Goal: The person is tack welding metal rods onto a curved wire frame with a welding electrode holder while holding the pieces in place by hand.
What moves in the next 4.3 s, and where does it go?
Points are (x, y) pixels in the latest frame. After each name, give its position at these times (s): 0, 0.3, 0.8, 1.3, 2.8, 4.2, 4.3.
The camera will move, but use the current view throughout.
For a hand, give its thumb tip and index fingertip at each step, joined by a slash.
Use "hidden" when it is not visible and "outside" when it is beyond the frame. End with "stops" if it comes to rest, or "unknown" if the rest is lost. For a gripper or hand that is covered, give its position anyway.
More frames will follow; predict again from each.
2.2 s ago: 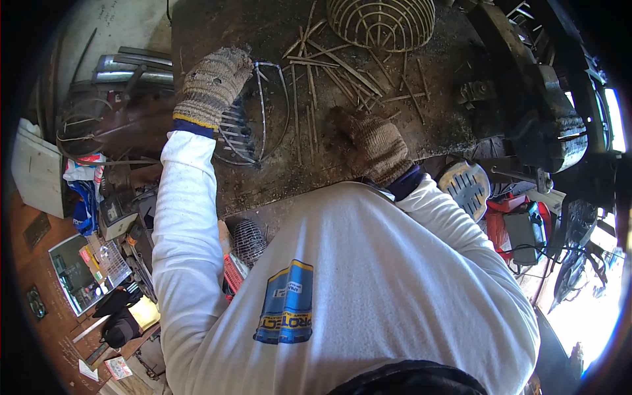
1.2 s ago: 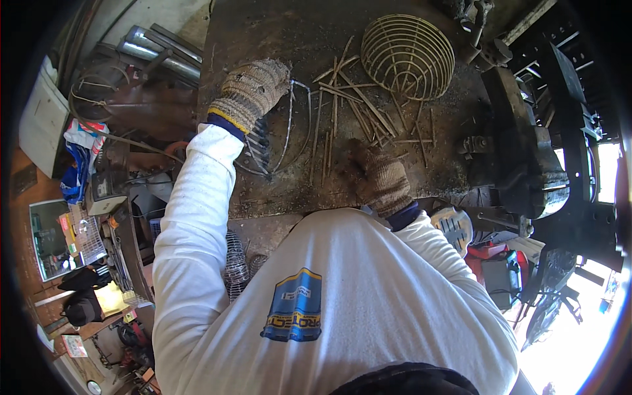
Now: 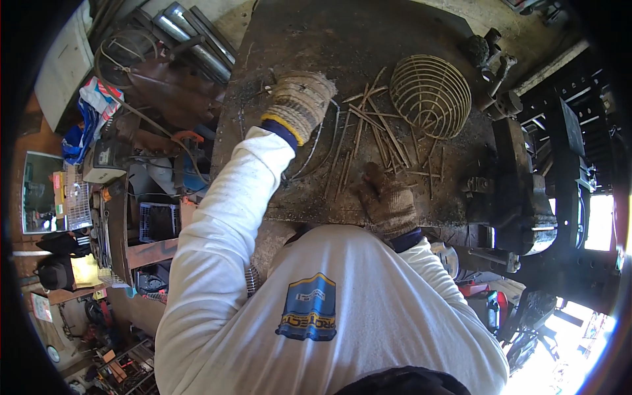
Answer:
left hand: (320, 92)/(319, 88) (326, 94)/(323, 93) (330, 97)/(326, 95) (332, 96)/(327, 93) (321, 88)/(321, 83) (313, 82)/(313, 71) (312, 81)/(311, 70)
right hand: (363, 188)/(369, 167) (364, 190)/(371, 170) (368, 186)/(373, 168) (364, 188)/(374, 167) (361, 188)/(371, 167) (437, 278)/(441, 273) (439, 280)/(444, 275)

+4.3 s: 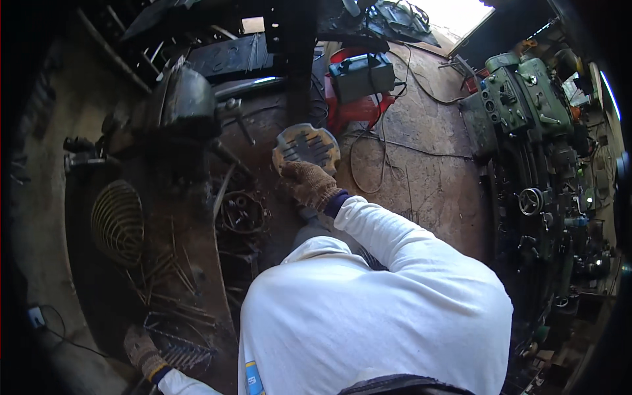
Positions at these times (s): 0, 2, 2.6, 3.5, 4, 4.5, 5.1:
welding electrode holder with electrode: hidden (367, 22) (376, 3) (447, 70) (403, 200) (285, 219) (211, 254)
left hand: (141, 330)/(134, 328) (214, 309)/(193, 317) (280, 314)/(281, 318) (156, 351)/(144, 352) (143, 334)/(131, 328) (144, 323)/(135, 318) (149, 331)/(142, 330)
right hand: (283, 183)/(280, 174) (367, 17)/(376, 19) (367, 7)/(372, 6) (425, 77)/(426, 74) (387, 228)/(388, 210) (303, 252)/(289, 233) (230, 269)/(213, 249)

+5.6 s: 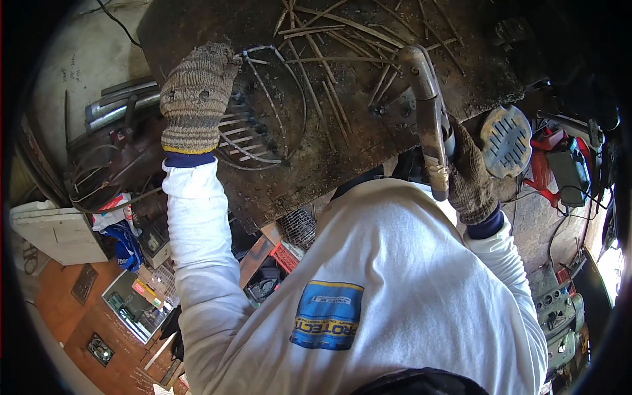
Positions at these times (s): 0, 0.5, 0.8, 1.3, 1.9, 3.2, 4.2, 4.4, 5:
welding electrode holder with electrode: (430, 117) (423, 113) (420, 111) (418, 110) (414, 111) (388, 102) stops
right hand: (426, 155)/(433, 115) (421, 152)/(429, 113) (418, 151)/(427, 114) (417, 151)/(426, 111) (409, 154)/(422, 110) (395, 147)/(403, 107) stops

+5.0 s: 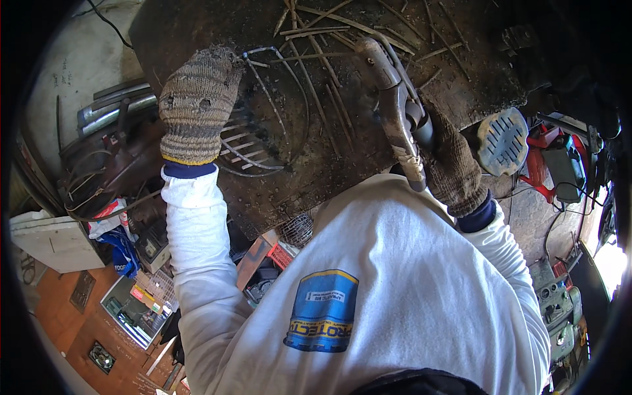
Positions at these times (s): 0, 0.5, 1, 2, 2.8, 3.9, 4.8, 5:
welding electrode holder with electrode: (397, 105) (397, 104) (396, 106) (393, 105) (381, 106) (390, 107) (383, 106) (383, 106)
right hand: (402, 150)/(410, 111) (403, 148)/(410, 110) (400, 150)/(408, 109) (399, 151)/(408, 109) (394, 152)/(405, 106) (400, 149)/(411, 102) (397, 143)/(401, 105) (390, 150)/(397, 109)

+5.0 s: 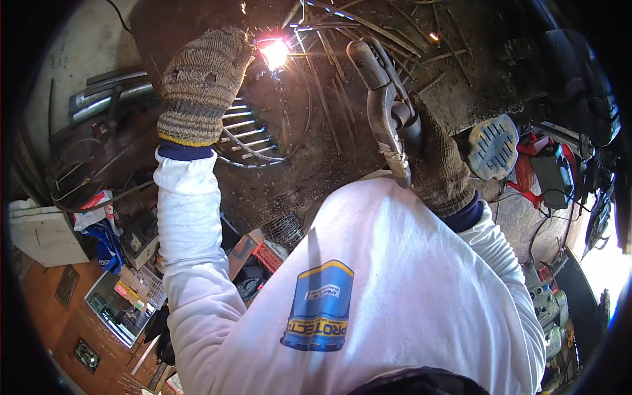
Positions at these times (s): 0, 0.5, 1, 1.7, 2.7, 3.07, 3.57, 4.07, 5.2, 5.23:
welding electrode holder with electrode: (387, 104) (367, 129) (353, 137) (351, 135) (390, 141) (426, 119) (451, 99) (459, 86) stops
right hand: (392, 147)/(400, 108) (396, 165)/(409, 104) (396, 161)/(398, 107) (397, 154)/(394, 103) (410, 175)/(428, 116) (423, 159)/(451, 111) (438, 133)/(457, 101) (439, 121)/(459, 88) (446, 115)/(458, 87) (446, 115)/(458, 86)

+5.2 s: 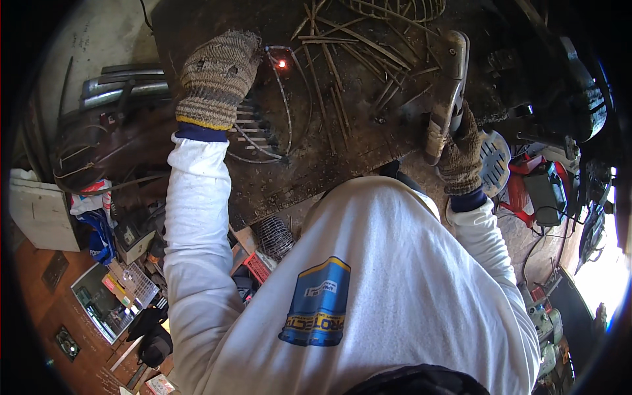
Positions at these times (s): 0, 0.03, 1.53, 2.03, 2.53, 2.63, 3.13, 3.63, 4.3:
welding electrode holder with electrode: (448, 94) (447, 93) (446, 96) (452, 90) (454, 82) (451, 83) (445, 85) (471, 80) (485, 86)
short metal rod: (342, 109) (342, 109) (342, 109) (342, 109) (342, 109) (342, 109) (342, 109) (339, 113) (378, 94)
left hand: (256, 53)/(247, 41) (255, 53)/(246, 42) (255, 52)/(248, 38) (252, 51)/(243, 35) (355, 148)/(342, 132) (359, 154)/(345, 135) (347, 159)/(331, 137) (364, 159)/(359, 138) (348, 126)/(336, 112)
right hand: (431, 121)/(443, 96) (431, 121)/(443, 96) (429, 126)/(441, 96) (434, 118)/(444, 92) (436, 113)/(444, 87) (435, 114)/(442, 87) (434, 119)/(439, 92) (456, 110)/(452, 89) (471, 106)/(469, 88)

